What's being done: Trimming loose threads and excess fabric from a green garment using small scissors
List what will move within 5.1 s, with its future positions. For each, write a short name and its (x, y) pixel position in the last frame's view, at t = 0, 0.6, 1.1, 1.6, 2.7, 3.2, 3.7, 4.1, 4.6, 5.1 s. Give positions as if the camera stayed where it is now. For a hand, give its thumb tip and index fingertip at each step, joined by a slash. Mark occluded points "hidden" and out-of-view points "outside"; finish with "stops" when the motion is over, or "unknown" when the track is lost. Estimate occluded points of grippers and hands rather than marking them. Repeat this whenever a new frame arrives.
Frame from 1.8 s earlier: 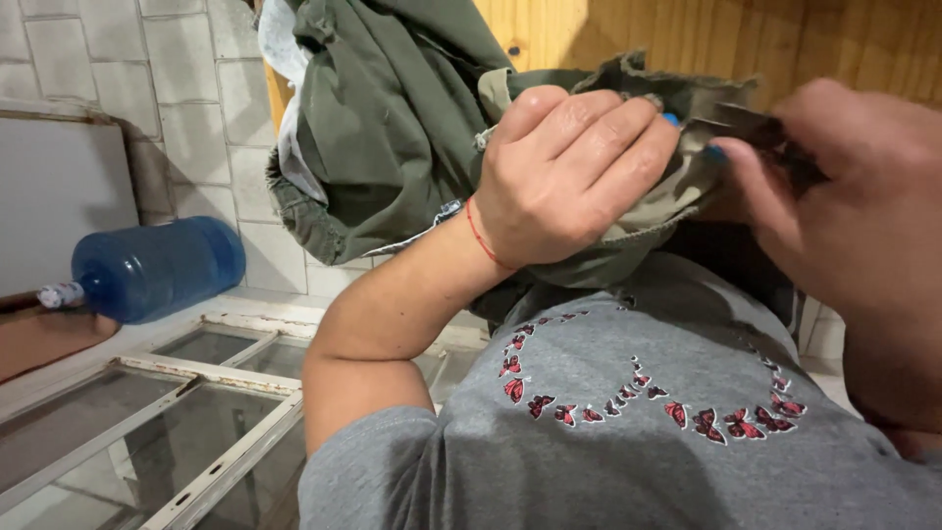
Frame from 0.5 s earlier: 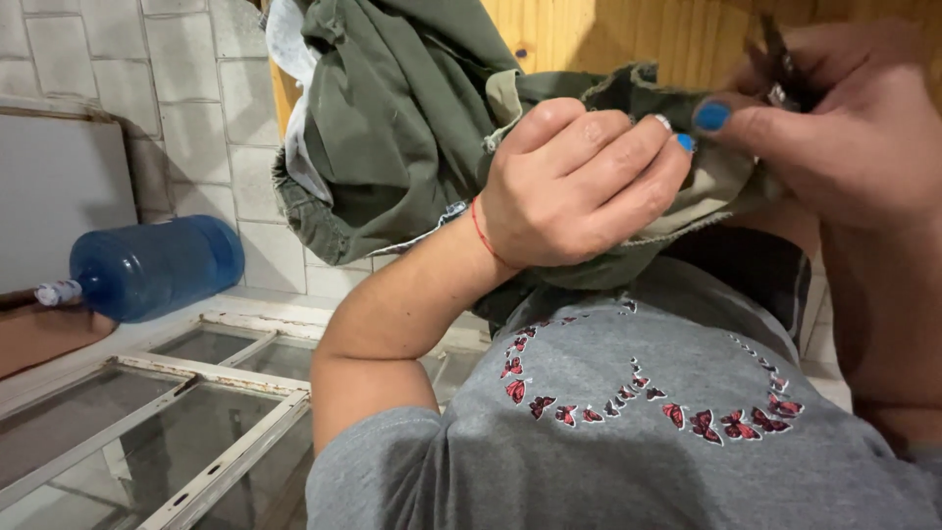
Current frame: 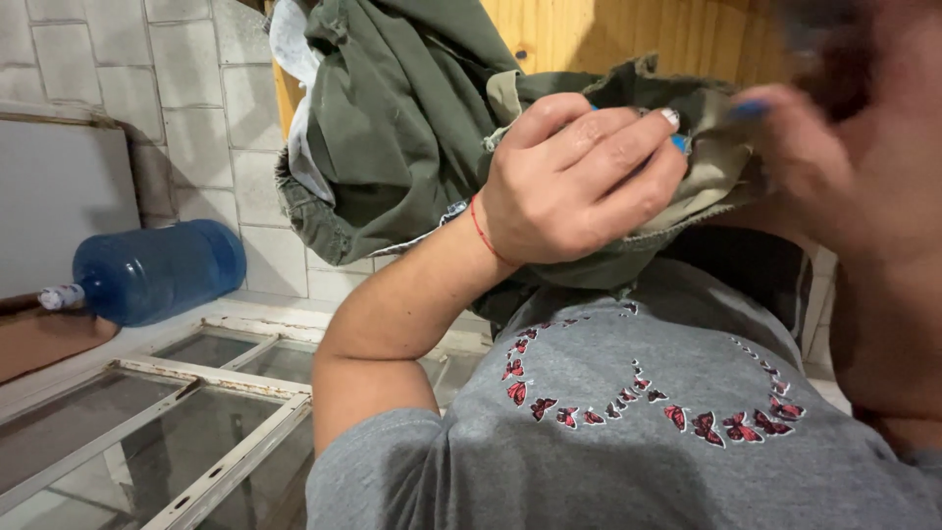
small metal thread snips: (824, 59) (764, 146) (734, 141) (778, 89) (872, 81) (774, 140) (768, 142) (769, 141) (782, 114) (800, 71)
left hand: (669, 145)/(675, 158) (661, 164)/(671, 174) (653, 175)/(667, 182) (666, 173)/(681, 169) (654, 120)/(675, 130) (654, 125)/(673, 131) (655, 129)/(672, 132) (652, 126)/(670, 132) (652, 137)/(671, 142) (658, 155)/(666, 165)
right hand: (753, 83)/(785, 48) (713, 156)/(776, 154) (702, 151)/(751, 142) (696, 126)/(711, 92) (770, 113)/(821, 41) (731, 149)/(812, 165) (731, 147)/(803, 159) (730, 146)/(800, 159) (753, 113)/(813, 147) (711, 93)/(745, 105)

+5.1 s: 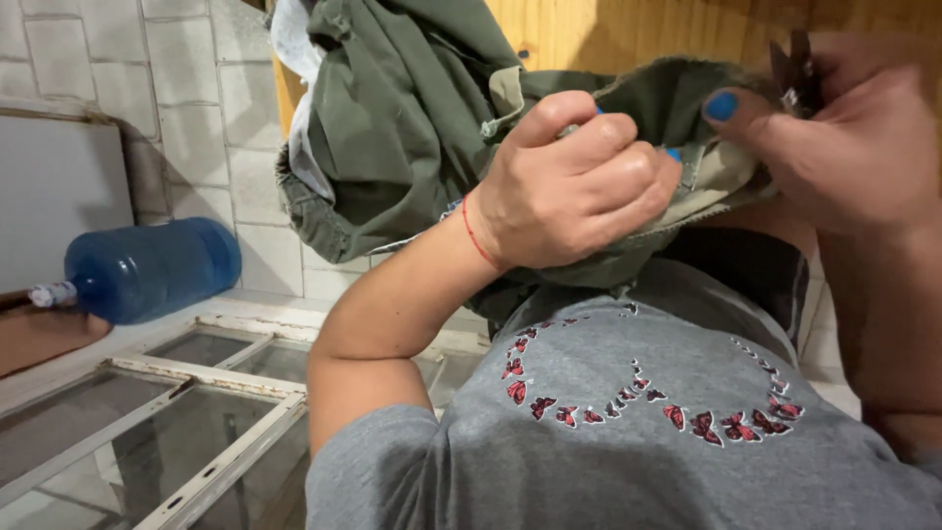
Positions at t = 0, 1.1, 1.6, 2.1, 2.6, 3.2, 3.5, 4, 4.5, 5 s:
green garment: (439, 125) (472, 159) (461, 165) (450, 170) (441, 174) (444, 166) (443, 165) (446, 161) (450, 160) (443, 162)
small metal thread snips: (796, 77) (698, 91) (690, 122) (696, 89) (763, 78) (684, 149) (682, 150) (657, 149) (697, 110) (692, 100)
left hand: (658, 156)/(664, 167) (618, 222)/(618, 220) (625, 207)/(567, 197) (582, 192)/(585, 190) (605, 170)/(598, 172) (601, 167)/(602, 169) (598, 166)/(599, 168) (594, 168)/(601, 163) (599, 172)/(608, 178) (581, 179)/(597, 189)
right hand: (708, 97)/(742, 109) (652, 149)/(650, 130) (639, 152)/(630, 140) (650, 146)/(648, 118) (693, 110)/(712, 46) (672, 158)/(686, 142) (666, 155)/(690, 147) (646, 151)/(667, 140) (651, 139)/(658, 96) (644, 132)/(647, 125)

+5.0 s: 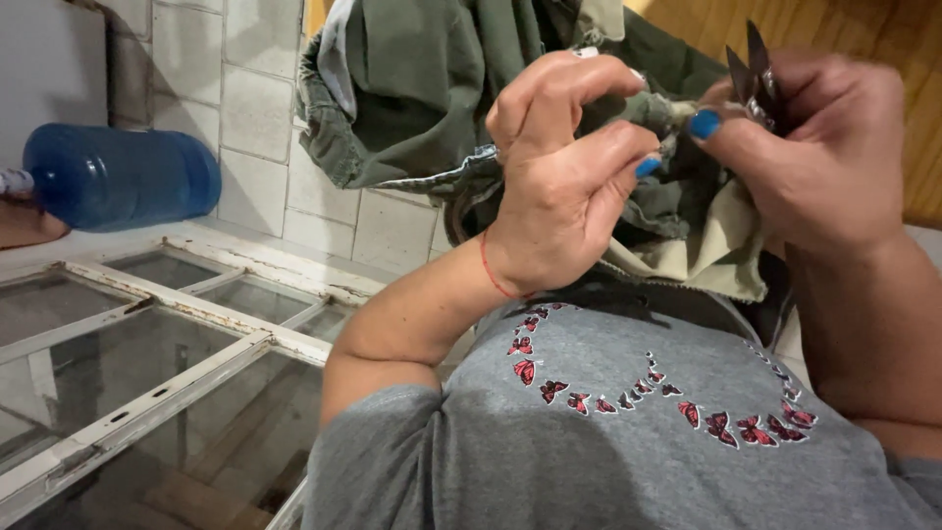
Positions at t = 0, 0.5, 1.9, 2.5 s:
green garment: (486, 96) (482, 97) (618, 216) (529, 101)
small metal thread snips: (757, 82) (765, 83) (840, 136) (700, 260)
left hand: (639, 134)/(651, 149) (652, 156)/(639, 162) (698, 178)/(700, 167) (671, 151)/(644, 165)
right hand: (698, 109)/(702, 101) (703, 133)/(708, 107) (770, 147)/(773, 152) (672, 235)/(663, 210)

